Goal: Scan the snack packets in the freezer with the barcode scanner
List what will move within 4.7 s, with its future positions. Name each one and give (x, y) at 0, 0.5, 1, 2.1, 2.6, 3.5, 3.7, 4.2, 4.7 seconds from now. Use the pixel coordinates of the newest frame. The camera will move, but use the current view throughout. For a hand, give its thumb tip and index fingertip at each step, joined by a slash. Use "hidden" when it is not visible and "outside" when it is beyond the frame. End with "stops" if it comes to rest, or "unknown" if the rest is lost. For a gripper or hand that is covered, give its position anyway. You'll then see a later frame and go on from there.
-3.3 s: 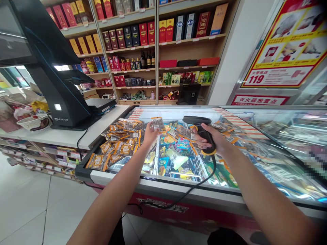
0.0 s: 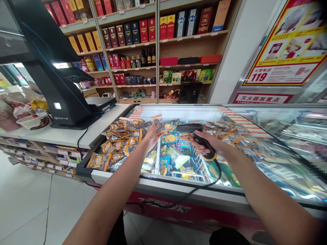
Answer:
black and yellow barcode scanner: (199, 138) (209, 129) (209, 129) (205, 133) (198, 139) (209, 130) stops
orange-edged snack packet: (159, 125) (165, 133) (191, 133) hidden hidden hidden hidden hidden hidden
orange-edged snack packet: hidden hidden hidden (164, 121) (161, 124) (178, 139) (193, 134) hidden hidden
orange-edged snack packet: hidden hidden hidden hidden hidden hidden hidden (137, 125) (164, 137)
left hand: (160, 124)/(159, 122) (169, 137)/(166, 133) (193, 150)/(190, 143) (163, 120)/(163, 118) (161, 126)/(160, 122) (185, 146)/(181, 139) (196, 155)/(195, 145) (149, 135)/(144, 133) (163, 140)/(162, 136)
right hand: (194, 132)/(194, 141) (206, 119)/(204, 128) (206, 119)/(203, 128) (200, 125)/(203, 137) (192, 133)/(192, 142) (205, 120)/(208, 131) (207, 119)/(206, 128) (207, 119)/(203, 128) (205, 121)/(201, 129)

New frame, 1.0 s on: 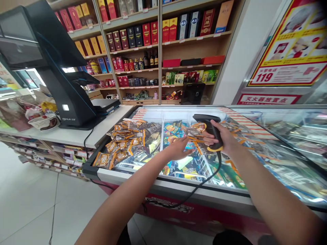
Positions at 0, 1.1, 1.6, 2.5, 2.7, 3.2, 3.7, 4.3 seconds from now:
black and yellow barcode scanner: (212, 130) (207, 134) (201, 140) (211, 131) (212, 130) (212, 130) (210, 132) (206, 135)
orange-edged snack packet: hidden (167, 122) (164, 125) (180, 140) (195, 135) hidden hidden hidden
orange-edged snack packet: hidden hidden hidden hidden hidden (141, 126) (167, 138) (167, 126)
left hand: (195, 150)/(192, 144) (166, 121)/(166, 120) (163, 127)/(163, 123) (187, 147)/(184, 140) (199, 155)/(198, 146) (151, 135)/(147, 134) (166, 141)/(165, 137) (163, 126)/(162, 126)
right hand: (208, 121)/(205, 129) (202, 126)/(206, 138) (194, 133)/(194, 143) (208, 121)/(210, 132) (209, 120)/(208, 129) (209, 121)/(205, 129) (207, 122)/(204, 130) (200, 126)/(202, 136)

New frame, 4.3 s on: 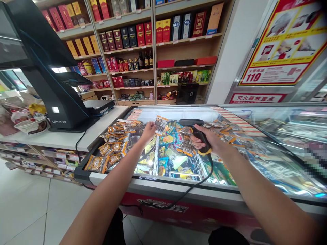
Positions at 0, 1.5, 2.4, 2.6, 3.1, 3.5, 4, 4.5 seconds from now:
black and yellow barcode scanner: (199, 134) (206, 128) (206, 127) (206, 128) (199, 134) (193, 138) (194, 137) (205, 128)
orange-edged snack packet: (161, 126) (175, 139) hidden hidden hidden hidden hidden hidden
orange-edged snack packet: hidden hidden (130, 125) (128, 126) (153, 120) (159, 123) (158, 123) (175, 139)
left hand: (158, 126)/(156, 127) (174, 143)/(170, 137) (139, 128)/(133, 125) (130, 130)/(128, 127) (150, 125)/(154, 123) (158, 128)/(160, 125) (158, 128)/(160, 126) (177, 142)/(175, 137)
right hand: (193, 126)/(195, 135) (203, 119)/(199, 127) (205, 118)/(200, 126) (204, 119)/(199, 127) (194, 126)/(194, 135) (186, 133)/(187, 139) (188, 131)/(188, 138) (202, 119)/(198, 127)

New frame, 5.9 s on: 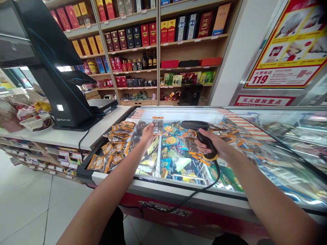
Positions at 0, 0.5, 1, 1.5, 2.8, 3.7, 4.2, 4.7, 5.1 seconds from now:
black and yellow barcode scanner: (202, 137) (199, 137) (197, 137) (212, 127) (225, 123) (215, 127) (207, 134) (201, 142) (202, 142)
orange-edged snack packet: hidden hidden hidden hidden hidden (141, 130) (163, 126) (160, 129) (160, 129)
left hand: (156, 123)/(157, 125) (158, 126)/(158, 124) (160, 126)/(160, 124) (153, 125)/(155, 123) (164, 139)/(163, 127) (141, 134)/(140, 129) (156, 122)/(156, 122) (154, 126)/(155, 123) (155, 126)/(155, 123)
right hand: (198, 129)/(196, 138) (196, 129)/(191, 138) (194, 129)/(191, 138) (214, 119)/(206, 127) (230, 115)/(221, 120) (217, 118)/(208, 125) (204, 127)/(201, 136) (192, 137)/(196, 144) (195, 135)/(197, 143)

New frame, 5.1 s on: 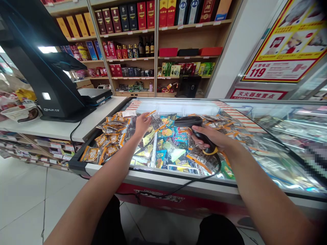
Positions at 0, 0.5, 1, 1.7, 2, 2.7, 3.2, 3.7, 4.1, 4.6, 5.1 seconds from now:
black and yellow barcode scanner: (198, 133) (211, 120) (214, 119) (213, 120) (213, 120) (199, 133) (199, 134) (212, 121) stops
orange-edged snack packet: (156, 121) (166, 129) (185, 137) hidden hidden hidden hidden hidden hidden hidden hidden
orange-edged snack packet: hidden hidden hidden (127, 121) (155, 126) (155, 122) (155, 124) (167, 132) (181, 137) hidden hidden
left hand: (150, 117)/(151, 114) (165, 133)/(161, 127) (186, 150)/(188, 137) (134, 127)/(134, 123) (155, 129)/(156, 129) (147, 115)/(150, 119) (148, 116)/(150, 119) (165, 138)/(165, 130) (178, 146)/(180, 137) (130, 121)/(126, 119) (122, 128)/(118, 127)
right hand: (192, 126)/(193, 134) (210, 110)/(204, 119) (213, 108)/(208, 117) (212, 110)/(208, 118) (212, 110)/(208, 119) (192, 129)/(195, 136) (193, 131)/(196, 137) (210, 112)/(205, 121) (208, 112)/(205, 122) (211, 110)/(207, 121) (210, 112)/(204, 122)

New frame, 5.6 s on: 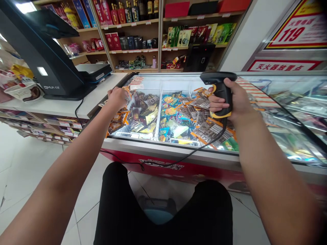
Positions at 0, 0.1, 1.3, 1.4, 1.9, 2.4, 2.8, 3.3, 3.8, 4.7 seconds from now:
black and yellow barcode scanner: (221, 91) (221, 91) (171, 99) (172, 98) (207, 76) (253, 71) (238, 75) (229, 74) (215, 79) (201, 84)
orange-edged snack packet: (127, 94) (135, 96) (148, 84) (148, 85) (152, 89) (165, 100) (177, 102) (179, 104) hidden hidden
orange-edged snack packet: hidden hidden hidden hidden hidden hidden hidden hidden (129, 94) (156, 91)
left hand: (125, 101)/(127, 99) (129, 97)/(133, 99) (148, 92)/(146, 90) (148, 92)/(145, 90) (151, 93)/(150, 92) (168, 108)/(170, 104) (175, 106)/(177, 99) (176, 108)/(179, 102) (141, 98)/(138, 95) (155, 93)/(155, 91)
right hand: (222, 79)/(214, 92) (223, 80)/(215, 92) (164, 94)/(169, 100) (164, 93)/(168, 100) (204, 65)/(201, 73) (226, 94)/(225, 91) (257, 65)/(246, 65) (237, 67)/(229, 69) (219, 70)/(214, 73) (201, 74)/(197, 81)

